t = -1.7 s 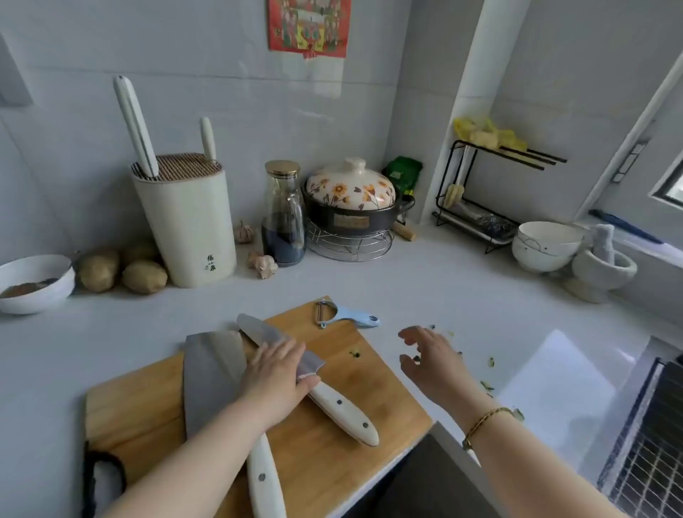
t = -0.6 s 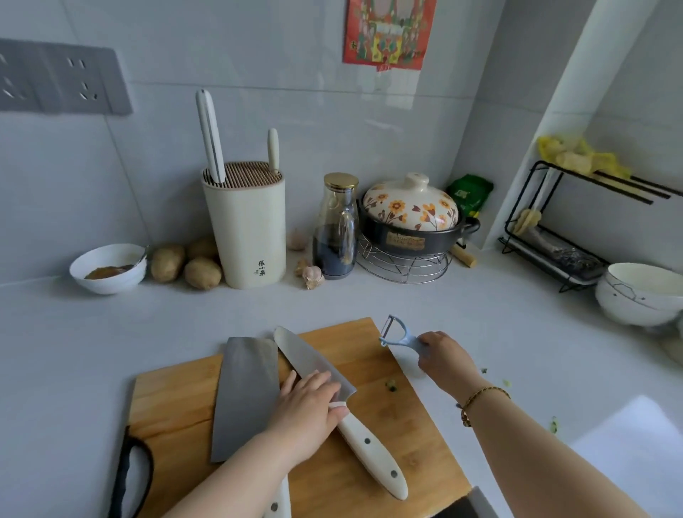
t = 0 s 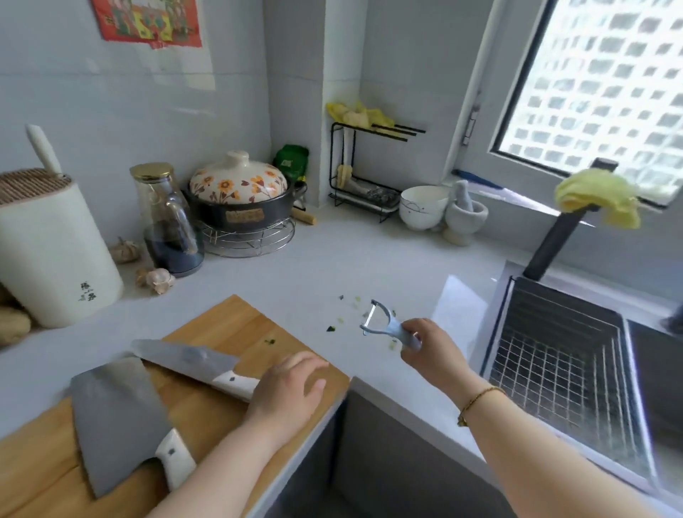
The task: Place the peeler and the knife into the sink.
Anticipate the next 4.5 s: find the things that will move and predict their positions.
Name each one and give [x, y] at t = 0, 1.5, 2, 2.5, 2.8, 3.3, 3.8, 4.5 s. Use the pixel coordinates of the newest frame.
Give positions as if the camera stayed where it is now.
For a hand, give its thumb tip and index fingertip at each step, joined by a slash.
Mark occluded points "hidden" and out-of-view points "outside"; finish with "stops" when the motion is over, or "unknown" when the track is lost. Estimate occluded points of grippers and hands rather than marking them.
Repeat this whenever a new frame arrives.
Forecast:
light blue peeler: [392, 327] [621, 418] [608, 426] [617, 432] stops
left hand: [324, 366]/[332, 349] [650, 443]/[623, 434] [647, 444]/[628, 414] [661, 448]/[635, 436] [648, 448]/[640, 449] [256, 457]/[260, 446] [140, 515]/[127, 499] outside/[125, 513]
right hand: [406, 343]/[396, 328] [642, 434]/[632, 430] [634, 436]/[623, 426] [667, 423]/[655, 405] [672, 416]/[654, 396] [365, 391]/[353, 375] [232, 397]/[240, 363] [247, 404]/[259, 388]

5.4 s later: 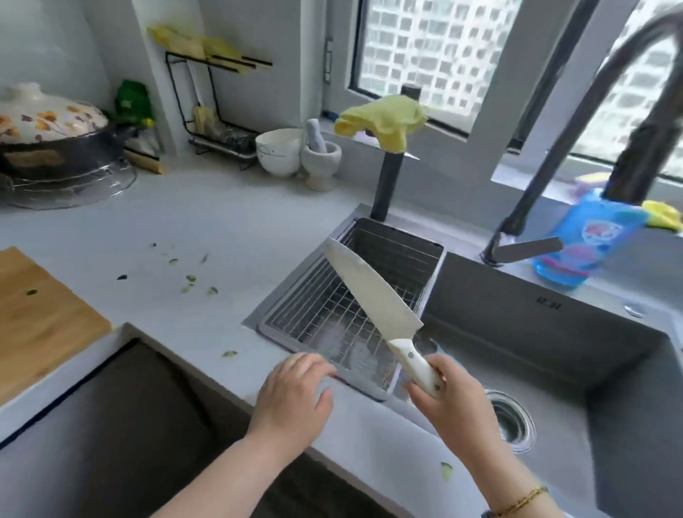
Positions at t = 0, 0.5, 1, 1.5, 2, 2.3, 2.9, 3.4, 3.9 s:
white-handled chef's knife: [393, 326] [526, 363] [449, 370] [434, 368] [436, 368] [422, 362] stops
left hand: [331, 382]/[342, 367] [388, 371]/[381, 373] [382, 365]/[373, 360] [378, 366]/[371, 362] [378, 366]/[370, 360] [378, 365]/[376, 356] outside/[20, 439] outside outside
right hand: [401, 376]/[414, 363] [538, 411]/[548, 404] [469, 394]/[475, 388] [456, 389]/[460, 384] [461, 376]/[460, 366] [459, 364]/[459, 356] [156, 357]/[153, 353] outside outside

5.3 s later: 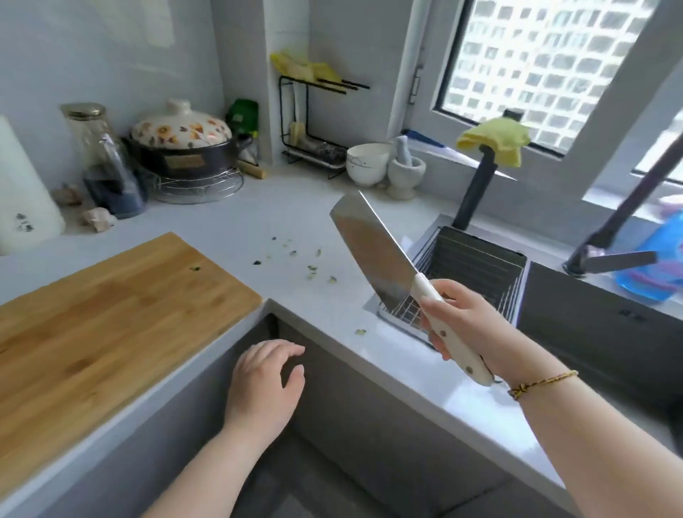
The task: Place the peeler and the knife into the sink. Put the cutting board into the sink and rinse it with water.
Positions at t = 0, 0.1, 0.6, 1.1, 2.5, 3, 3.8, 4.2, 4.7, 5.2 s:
white-handled cleaver: [395, 269] [467, 277] [652, 362] [575, 391] [506, 403] [533, 397] stops
wooden cutting board: [101, 336] [101, 336] [101, 336] [101, 336] [101, 336] [101, 336] [101, 336] [105, 341] [95, 353] [103, 368]
left hand: [299, 355]/[302, 344] [356, 349]/[359, 332] [504, 356]/[503, 337] [508, 359]/[480, 355] [514, 343]/[483, 353] [499, 346]/[491, 343] outside outside outside outside
right hand: [414, 298]/[408, 292] [488, 306]/[479, 302] [674, 388]/[663, 387] [613, 418]/[608, 401] [553, 433]/[541, 417] [576, 395]/[571, 389] [143, 389]/[139, 352] [99, 433]/[133, 407] [145, 389]/[131, 365] [135, 396]/[130, 405]

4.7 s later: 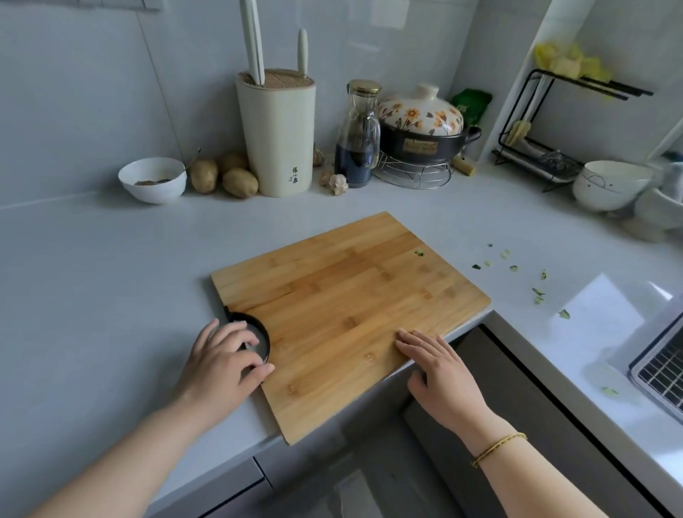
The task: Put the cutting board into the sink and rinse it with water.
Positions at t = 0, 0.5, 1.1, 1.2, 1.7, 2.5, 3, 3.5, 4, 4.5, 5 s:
wooden cutting board: [347, 308] [351, 323] [368, 348] [370, 350] [362, 345] [405, 331] outside hidden hidden hidden outside
left hand: [276, 345]/[257, 379] [285, 399]/[274, 417] [314, 438]/[334, 436] [321, 442]/[336, 433] [297, 470]/[309, 453] [314, 441]/[306, 431] [500, 417]/[518, 430] unknown
right hand: [412, 365]/[388, 334] [393, 364]/[384, 369] [410, 397]/[400, 408] [429, 389]/[410, 402] [486, 309]/[479, 316] [538, 309]/[519, 318] outside unknown

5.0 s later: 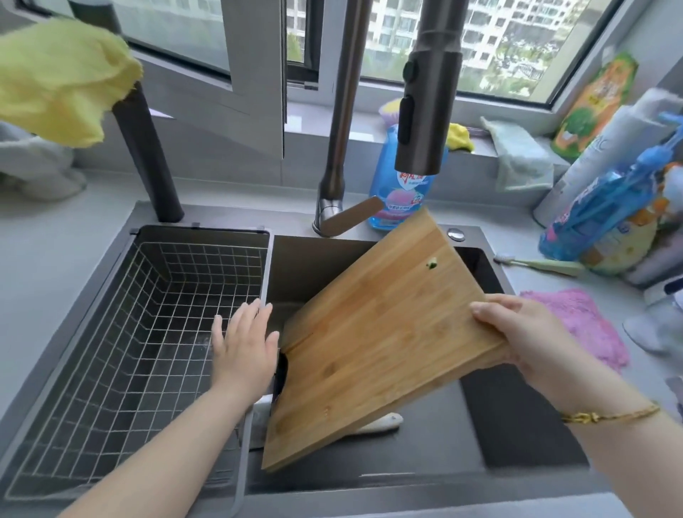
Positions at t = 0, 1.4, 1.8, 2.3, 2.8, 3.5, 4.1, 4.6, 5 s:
wooden cutting board: [379, 336] [344, 377] [342, 380] stops
pale green toothbrush: [540, 265] [540, 265] [540, 265] [540, 265] [540, 265] [540, 265] [540, 265] [538, 264] [530, 244]
left hand: [270, 321]/[265, 292] [298, 320]/[280, 286] [296, 319]/[278, 286] [286, 312]/[273, 277] [286, 304]/[271, 273] [285, 301]/[270, 268] [303, 304]/[292, 266] [295, 310]/[288, 274] [297, 304]/[290, 268]
right hand: [465, 305]/[460, 308] [438, 388]/[439, 399] [434, 386]/[432, 405] [414, 262]/[414, 258] [365, 203]/[367, 206] [363, 207]/[363, 208] [488, 237]/[488, 233] [540, 261]/[528, 258] [535, 241]/[526, 243]

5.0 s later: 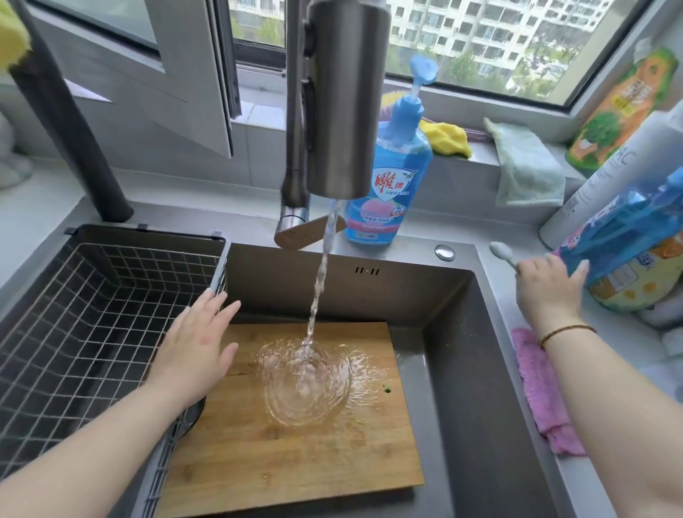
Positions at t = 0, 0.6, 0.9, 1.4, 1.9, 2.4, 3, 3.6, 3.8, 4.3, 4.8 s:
pale green toothbrush: [528, 272] [348, 395] [333, 397] [343, 404] [377, 344] [412, 257] [448, 146] [448, 159] [445, 159] [436, 206] [436, 354]
left hand: [241, 329]/[239, 285] [240, 332]/[239, 286] [238, 331]/[239, 286] [240, 329]/[241, 290] [365, 370]/[374, 362] [423, 274]/[434, 278] [455, 155]/[465, 159] [453, 165]/[457, 168] [451, 167]/[457, 169] [441, 224]/[454, 225] [427, 374]/[424, 376]
right hand: [534, 269]/[524, 269] [335, 371]/[321, 384] [322, 368]/[304, 375] [331, 375]/[314, 376] [369, 313]/[359, 315] [446, 152]/[436, 157] [412, 55]/[402, 64] [411, 62]/[401, 72] [414, 62]/[403, 69] [460, 33]/[448, 51] [397, 363]/[384, 373]

